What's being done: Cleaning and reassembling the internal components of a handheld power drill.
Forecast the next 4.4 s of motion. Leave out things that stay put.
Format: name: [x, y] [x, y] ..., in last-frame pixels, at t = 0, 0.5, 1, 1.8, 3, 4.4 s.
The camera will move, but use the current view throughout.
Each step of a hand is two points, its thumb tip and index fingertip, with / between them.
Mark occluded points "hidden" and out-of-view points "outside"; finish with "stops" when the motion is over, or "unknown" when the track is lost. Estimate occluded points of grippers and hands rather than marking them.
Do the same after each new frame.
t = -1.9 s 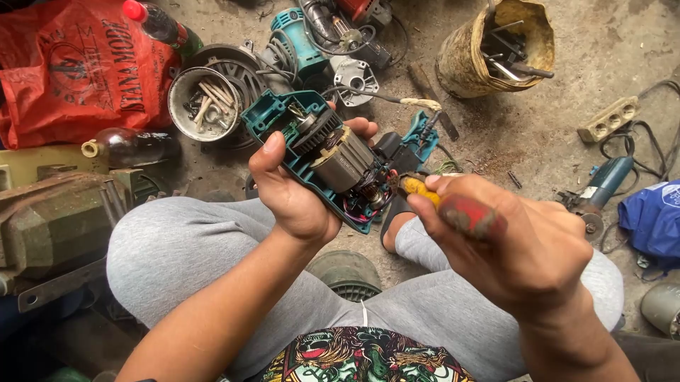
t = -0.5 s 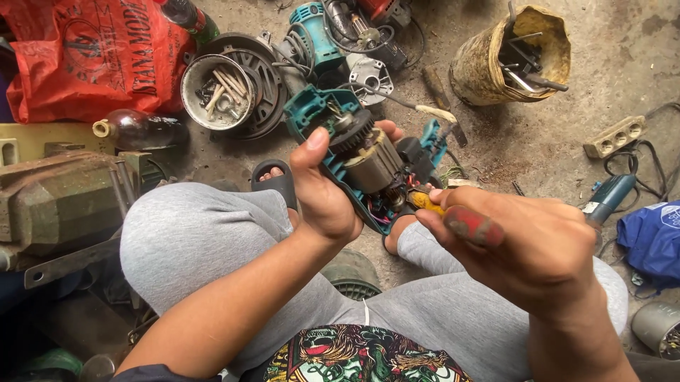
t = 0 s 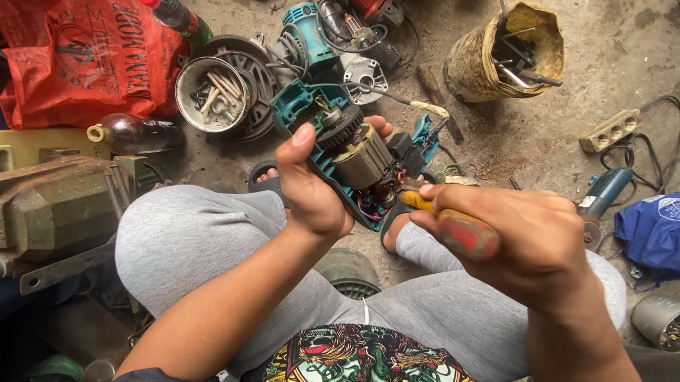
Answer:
opened teal power drill: [359, 158] [362, 162] [372, 166] [375, 170] [384, 192] [392, 205]
yellow and red handled brush: [444, 216] [559, 236] [501, 241] [481, 237] [569, 244] [570, 218]
left hand: [301, 132]/[368, 116] [293, 128]/[360, 99] [297, 131]/[374, 98] [307, 134]/[377, 104] [337, 129]/[415, 127] [353, 138]/[403, 138]
right hand: [419, 223]/[437, 202] [503, 229]/[540, 238] [447, 238]/[485, 228] [443, 240]/[473, 226] [519, 245]/[520, 255] [507, 207]/[534, 201]

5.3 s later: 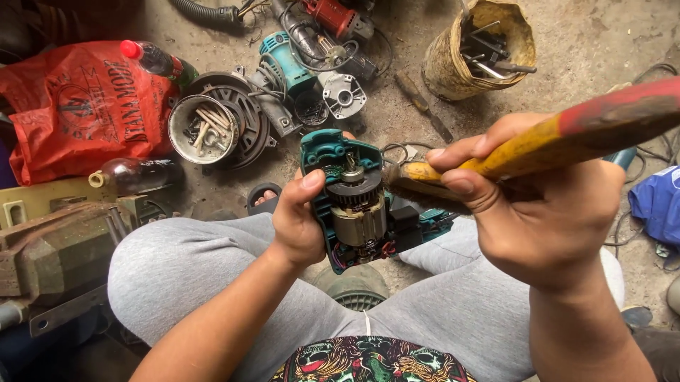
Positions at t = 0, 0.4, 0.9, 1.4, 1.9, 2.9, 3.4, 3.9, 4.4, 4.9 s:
opened teal power drill: [359, 215] [364, 218] [359, 221] [352, 217] [360, 226] [367, 233] [362, 208] [310, 163] [303, 158] [300, 158]
yellow and red handled brush: [510, 157] [523, 154] [459, 168] [492, 155] [463, 167] [492, 151] [532, 96] [484, 234] [404, 236] [420, 215]
left hand: [315, 179]/[350, 137] [332, 201]/[366, 156] [345, 178]/[376, 170] [317, 155]/[363, 161] [343, 176]/[383, 195] [365, 211]/[371, 202] [340, 192]/[373, 146] [279, 184]/[267, 102] [282, 164]/[264, 108] [271, 157]/[267, 111]
right hand: [445, 173]/[485, 146] [468, 157]/[510, 134] [413, 176]/[439, 170] [449, 159]/[499, 134] [415, 171]/[446, 166] [441, 142]/[493, 125] [541, 130]/[536, 114] [450, 238]/[479, 194] [366, 233]/[386, 232] [385, 202]/[408, 189]

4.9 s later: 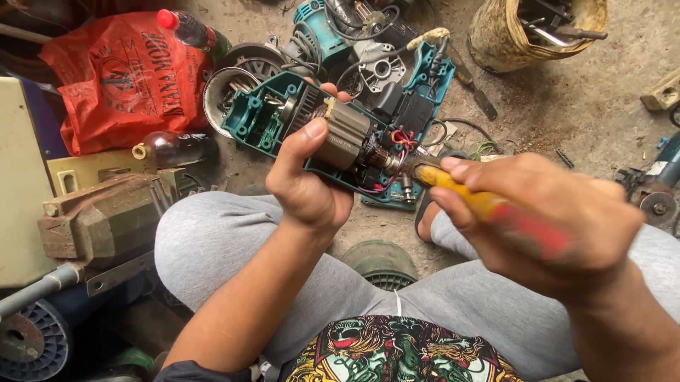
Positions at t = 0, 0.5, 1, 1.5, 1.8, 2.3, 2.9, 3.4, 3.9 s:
opened teal power drill: [343, 135] [350, 139] [348, 139] [344, 140] [339, 140] [329, 137] [329, 146] stops
yellow and red handled brush: [478, 202] [510, 224] [454, 230] [445, 226] [461, 205] [460, 173] [418, 188] [430, 177] [437, 174]
left hand: [314, 133]/[311, 83] [331, 150]/[315, 83] [331, 148]/[319, 93] [325, 143]/[313, 95] [320, 140]/[307, 90] [318, 157]/[288, 87] [338, 171]/[302, 103] [332, 178]/[297, 100] [323, 174]/[287, 92]
right hand: [437, 186]/[468, 173] [442, 219]/[482, 204] [415, 225]/[436, 212] [404, 224]/[426, 211] [430, 203]/[453, 205] [423, 179]/[439, 159] [384, 202]/[410, 193] [395, 171]/[416, 175] [402, 164]/[427, 167]

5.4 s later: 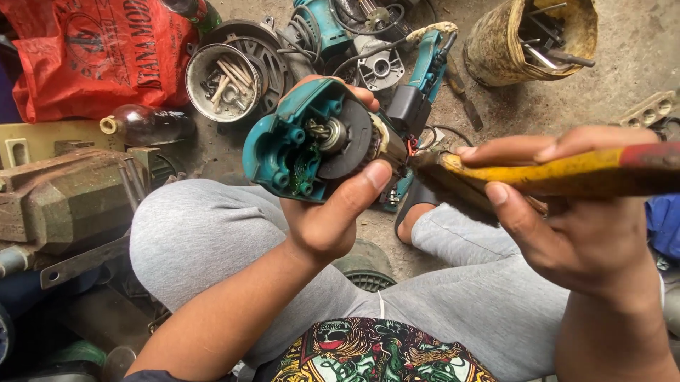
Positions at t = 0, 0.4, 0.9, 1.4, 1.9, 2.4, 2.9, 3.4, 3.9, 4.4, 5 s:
opened teal power drill: [356, 140] [360, 142] [359, 130] [356, 129] [356, 132] [360, 136] [364, 136] [359, 131] [366, 135] [358, 134] [371, 147]
yellow and red handled brush: [531, 177] [532, 183] [479, 227] [508, 200] [512, 195] [445, 221] [448, 223] [480, 216] [459, 199] [465, 195] [450, 186]
left hand: [373, 173]/[331, 81] [378, 174]/[340, 85] [383, 149]/[355, 107] [383, 152]/[354, 100] [379, 159]/[359, 102] [363, 153]/[348, 95] [371, 152]/[371, 111] [380, 159]/[375, 116] [386, 166]/[360, 91] [381, 168]/[355, 96] [398, 182]/[355, 92]
right hand: [499, 189]/[554, 145] [495, 188]/[563, 148] [445, 230]/[474, 214] [459, 206]/[482, 191] [487, 209]/[519, 173] [416, 199]/[406, 178] [412, 199]/[414, 193] [426, 206]/[433, 200] [423, 200]/[422, 184] [426, 194]/[424, 182] [422, 184]/[427, 199]

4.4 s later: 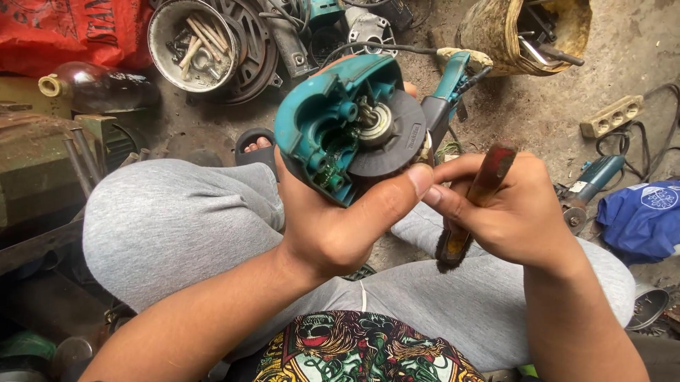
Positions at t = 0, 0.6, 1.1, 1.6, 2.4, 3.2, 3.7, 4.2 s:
opened teal power drill: [385, 134] [400, 152] [392, 147] [388, 148] [377, 135] [382, 146] [384, 142] [378, 138]
yellow and red handled brush: [473, 204] [455, 191] [573, 180] [596, 195] [497, 271] [561, 230] [560, 213] [540, 240]
left hand: [408, 176]/[387, 88] [427, 195]/[387, 82] [417, 192]/[389, 77] [415, 189]/[391, 85] [403, 170]/[370, 84] [410, 187]/[378, 80] [408, 183]/[380, 89] [405, 174]/[395, 112]
right hand: [431, 199]/[430, 185] [425, 186]/[429, 203] [526, 168]/[516, 165] [598, 150]/[579, 169] [451, 268]/[487, 293] [513, 216]/[597, 212] [523, 247]/[594, 188] [471, 243]/[532, 225]

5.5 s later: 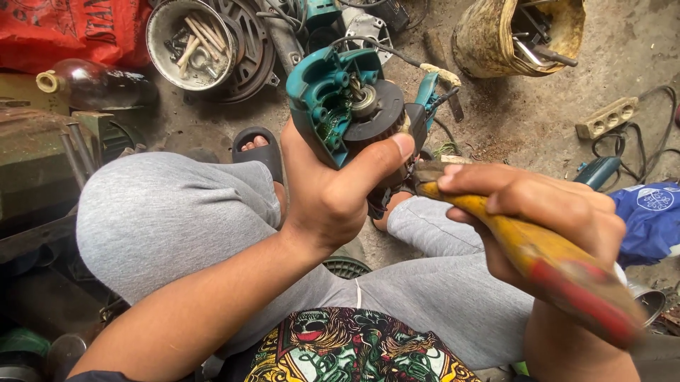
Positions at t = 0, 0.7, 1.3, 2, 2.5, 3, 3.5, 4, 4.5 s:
opened teal power drill: [370, 117] [376, 118] [379, 122] [377, 127] [384, 126] [380, 124] [375, 119] stops
yellow and red handled brush: [510, 231] [491, 258] [517, 236] [534, 182] [534, 192] [536, 198] [525, 198] [507, 246] [509, 260]
left hand: [393, 143]/[391, 125] [402, 152]/[386, 113] [406, 156]/[391, 112] [403, 162]/[375, 77] [404, 160]/[383, 83] [401, 155]/[389, 90] [405, 148]/[396, 105] [402, 152]/[388, 101] [395, 148]/[389, 113]
right hand: [446, 215]/[498, 199] [437, 245]/[460, 253] [448, 232]/[503, 213] [470, 217]/[524, 164] [458, 211]/[515, 183] [460, 214]/[522, 186] [459, 226]/[495, 219] [461, 248]/[463, 232] [447, 247]/[451, 245]

